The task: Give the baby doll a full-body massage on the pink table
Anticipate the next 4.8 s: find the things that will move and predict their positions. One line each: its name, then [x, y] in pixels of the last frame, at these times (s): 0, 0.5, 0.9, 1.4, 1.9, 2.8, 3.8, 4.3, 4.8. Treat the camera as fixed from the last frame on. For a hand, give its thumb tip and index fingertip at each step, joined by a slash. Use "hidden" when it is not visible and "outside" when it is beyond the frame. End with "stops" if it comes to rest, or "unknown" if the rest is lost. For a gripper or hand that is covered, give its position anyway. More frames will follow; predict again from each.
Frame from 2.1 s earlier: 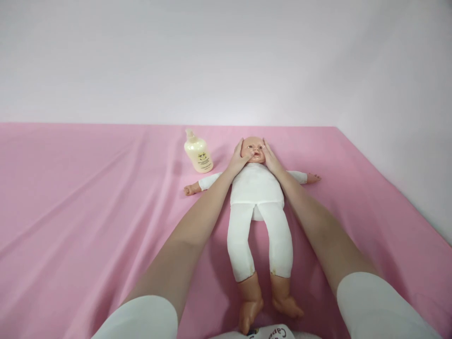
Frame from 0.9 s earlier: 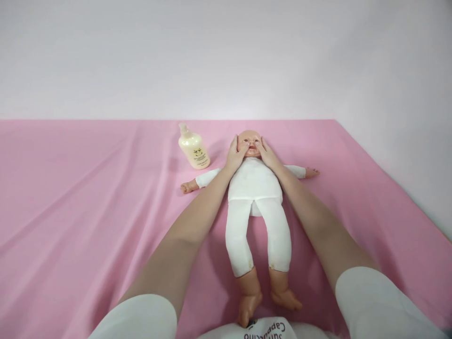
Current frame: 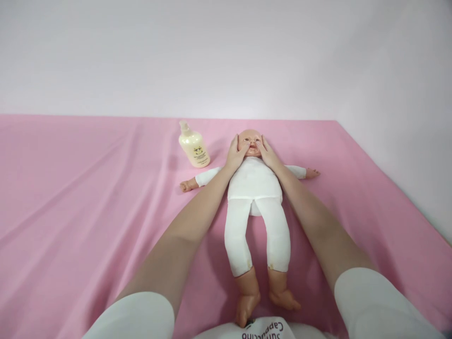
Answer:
left hand: [248, 142]/[239, 132] [249, 144]/[252, 134] [250, 143]/[246, 131] [247, 142]/[243, 130] [249, 142]/[240, 132] [248, 143]/[242, 130] [248, 145]/[243, 131] [237, 139]/[243, 134] [238, 137]/[239, 136]
right hand: [254, 140]/[260, 134] [254, 141]/[247, 132] [255, 140]/[257, 129] [255, 141]/[257, 134] [254, 140]/[259, 135] [254, 139]/[255, 130] [254, 141]/[260, 132] unknown

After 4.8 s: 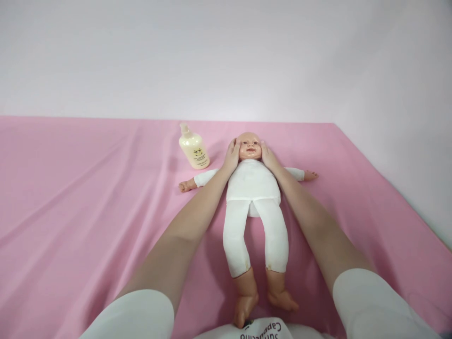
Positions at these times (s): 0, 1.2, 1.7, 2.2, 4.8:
left hand: [238, 139]/[239, 138] [239, 142]/[239, 137] [249, 152]/[236, 135] [243, 157]/[237, 134] [274, 175]/[280, 167]
right hand: [260, 139]/[250, 144] [257, 146]/[252, 143] [248, 157]/[255, 139] [257, 158]/[255, 139] unknown

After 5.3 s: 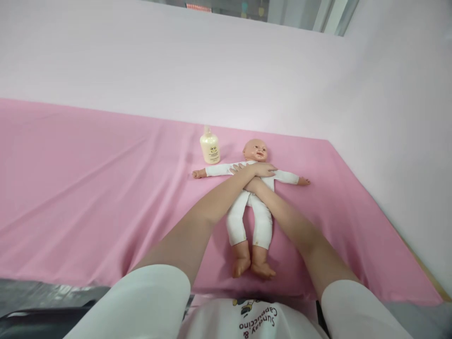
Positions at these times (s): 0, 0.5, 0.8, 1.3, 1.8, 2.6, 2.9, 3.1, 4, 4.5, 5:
left hand: [274, 175]/[277, 170] [272, 171]/[277, 170] [266, 172]/[272, 169] [254, 176]/[257, 166] [258, 188]/[264, 180] [246, 172]/[249, 163] [238, 168]/[237, 164] [233, 167]/[232, 166] [236, 168]/[237, 165] [251, 174]/[252, 164] [273, 245]/[285, 232]

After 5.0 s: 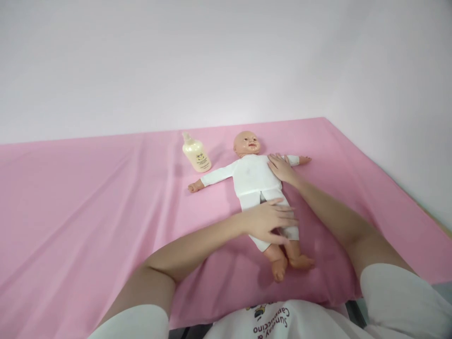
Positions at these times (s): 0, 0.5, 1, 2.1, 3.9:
left hand: [288, 245]/[298, 227] [293, 274]/[306, 258] [273, 198]/[281, 191] [227, 170]/[226, 166] [243, 176]/[231, 165]
right hand: [269, 162]/[267, 156] [242, 222]/[235, 223] [256, 176]/[248, 167] [296, 153]/[302, 145] [285, 152]/[296, 138]

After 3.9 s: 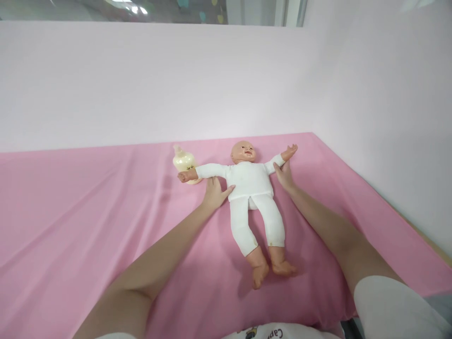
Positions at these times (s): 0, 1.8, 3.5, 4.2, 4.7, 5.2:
left hand: [233, 185]/[221, 175] [206, 168]/[203, 164] unknown
right hand: [273, 162]/[282, 149] [274, 161]/[284, 146] [265, 167]/[263, 161] [271, 153]/[280, 144] [294, 153]/[297, 157] [271, 156]/[267, 156]

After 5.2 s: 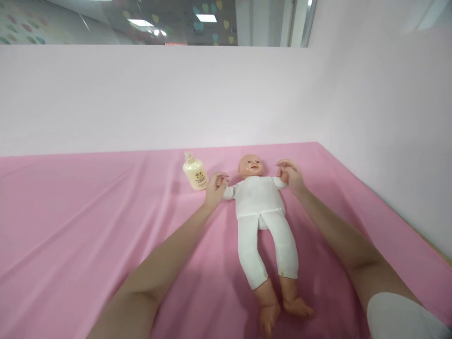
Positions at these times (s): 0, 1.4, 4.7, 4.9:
left hand: [225, 180]/[226, 179] [249, 196]/[252, 193] [232, 172]/[222, 165] [237, 176]/[231, 167]
right hand: [281, 169]/[277, 169] [255, 194]/[254, 193] [287, 167]/[290, 164] [277, 173]/[281, 162]

